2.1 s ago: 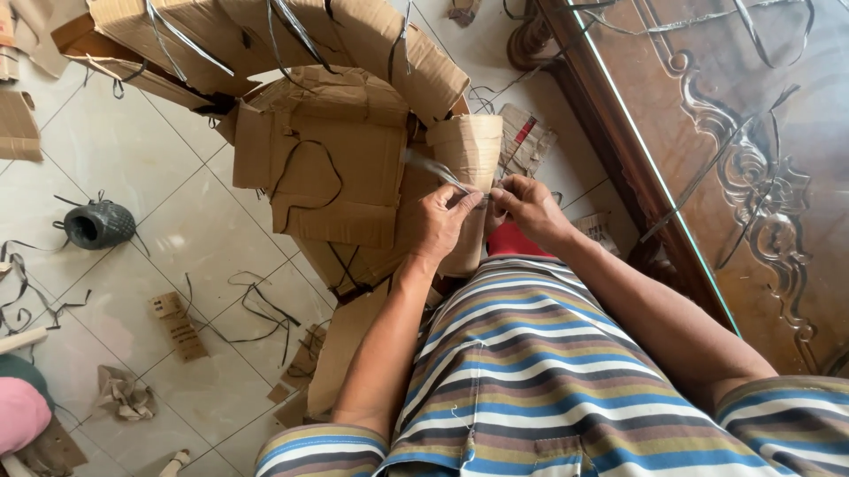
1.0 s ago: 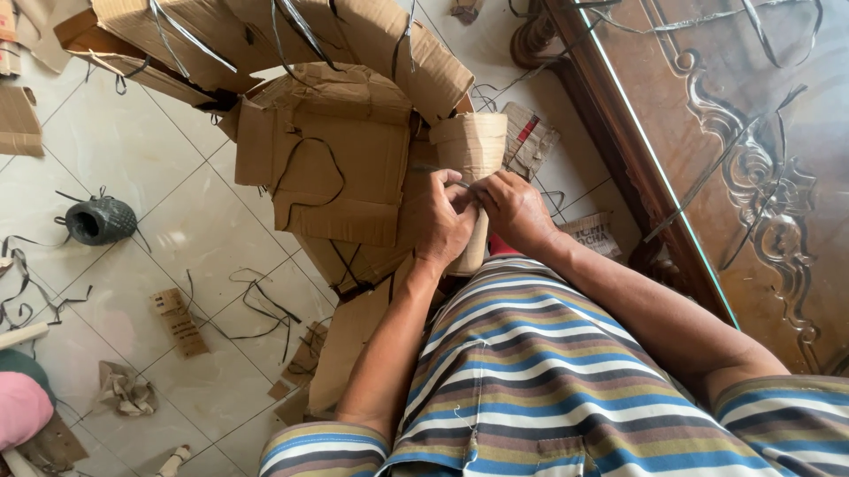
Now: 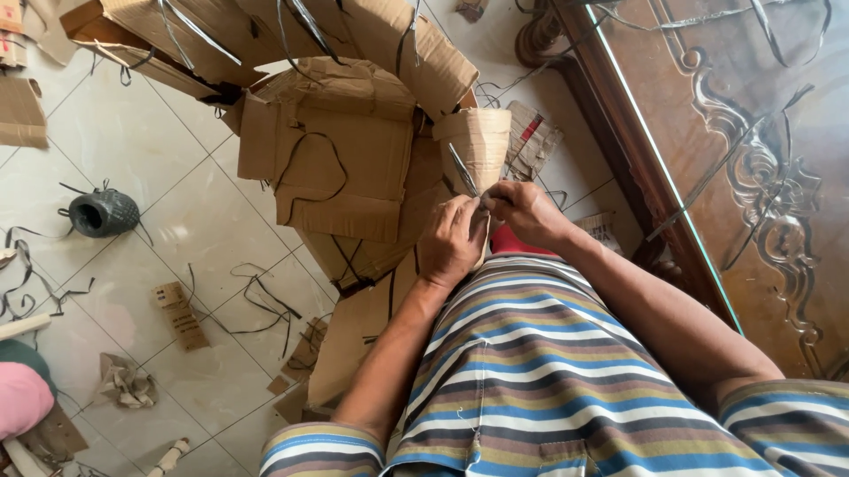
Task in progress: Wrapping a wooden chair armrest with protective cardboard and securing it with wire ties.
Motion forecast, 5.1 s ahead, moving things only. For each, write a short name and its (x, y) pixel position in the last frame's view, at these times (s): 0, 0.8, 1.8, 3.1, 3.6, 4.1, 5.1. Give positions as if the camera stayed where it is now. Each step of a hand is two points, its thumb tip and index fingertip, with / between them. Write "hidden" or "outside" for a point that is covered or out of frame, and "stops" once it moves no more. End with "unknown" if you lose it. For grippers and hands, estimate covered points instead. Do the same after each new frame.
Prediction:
cardboard-wrapped wooden armchair: (334, 122) (334, 122) (343, 185) (327, 219) (311, 222) (319, 232) (307, 198)
black plastic tie strap: (475, 193) (474, 197) (448, 197) stops
left hand: (483, 211)/(478, 201) (458, 211)/(457, 219) (466, 276)/(439, 236) (402, 358)/(387, 312) (254, 394)/(247, 378) (259, 398)/(262, 391) (192, 291)/(199, 283)
right hand: (483, 204)/(484, 207) (497, 193)/(503, 194) (452, 203)/(493, 164) (407, 317)/(458, 288) (408, 302)/(435, 304) stops

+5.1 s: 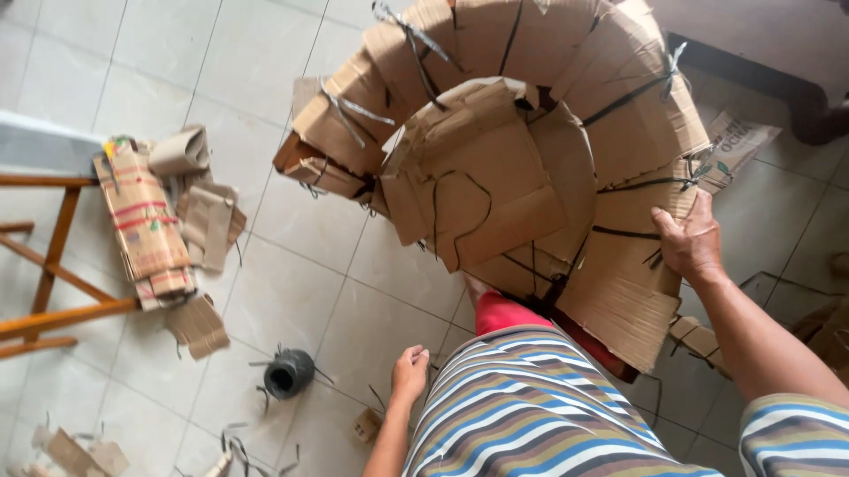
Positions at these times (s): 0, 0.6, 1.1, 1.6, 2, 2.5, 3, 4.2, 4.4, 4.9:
loose brown cardboard sheet: (474, 183) (474, 183) (474, 183) (474, 183) (474, 183) (485, 180) (436, 216) (533, 414) stops
left hand: (424, 353)/(422, 349) (307, 245)/(270, 239) (307, 176)/(284, 155) (311, 157)/(276, 128) (317, 142)/(294, 115) (314, 144)/(293, 119) (312, 141)/(292, 113) (321, 135)/(291, 116) (319, 133)/(292, 119) (325, 132)/(295, 134)
right hand: (659, 211)/(682, 198) (633, 241)/(692, 236) (602, 328)/(654, 332) (608, 332)/(638, 353) (550, 269)/(572, 255) (536, 221)/(566, 204) (464, 279)/(476, 264) (604, 401)/(626, 406) (619, 323)/(655, 329) (623, 282)/(661, 289)

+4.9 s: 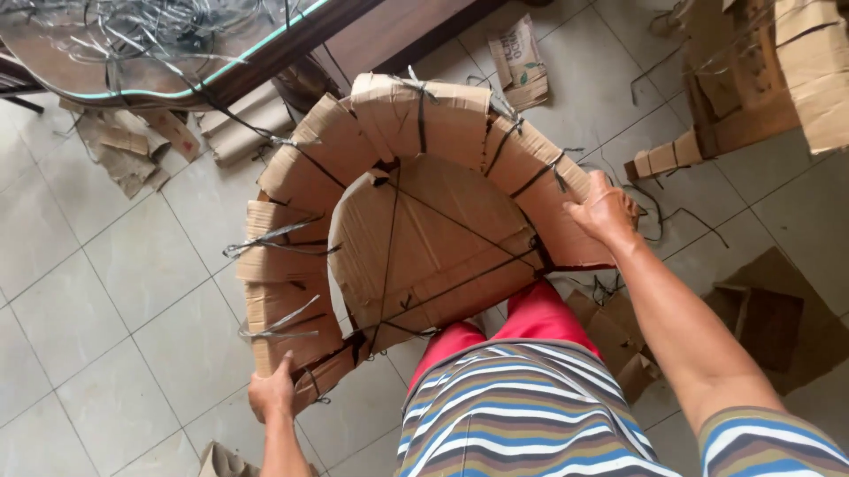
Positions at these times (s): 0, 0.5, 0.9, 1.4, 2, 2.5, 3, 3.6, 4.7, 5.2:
cardboard-wrapped wooden armchair: (411, 225) (415, 228) (408, 217) (406, 219) (407, 216) (408, 220) (408, 221) (376, 232) stops
cardboard-wrapped wooden armchair: (763, 80) (763, 80) (763, 80) (763, 80) (763, 80) (763, 80) (763, 80) (763, 80) outside outside
left hand: (289, 353)/(274, 377) (286, 351)/(275, 377) (279, 350)/(269, 376) (280, 350)/(270, 370) (294, 361)/(259, 375) (304, 368)/(270, 389) (288, 400)/(261, 405) (519, 402)/(516, 415) outside/(838, 114) (819, 134)/(779, 148)
right hand: (563, 207)/(588, 182) (567, 204)/(583, 189) (562, 186)/(573, 169) (558, 186)/(578, 175) (569, 189)/(601, 151) (643, 262)/(655, 246) (597, 381)/(592, 369) (766, 279)/(749, 270) (845, 94)/(799, 114) outside

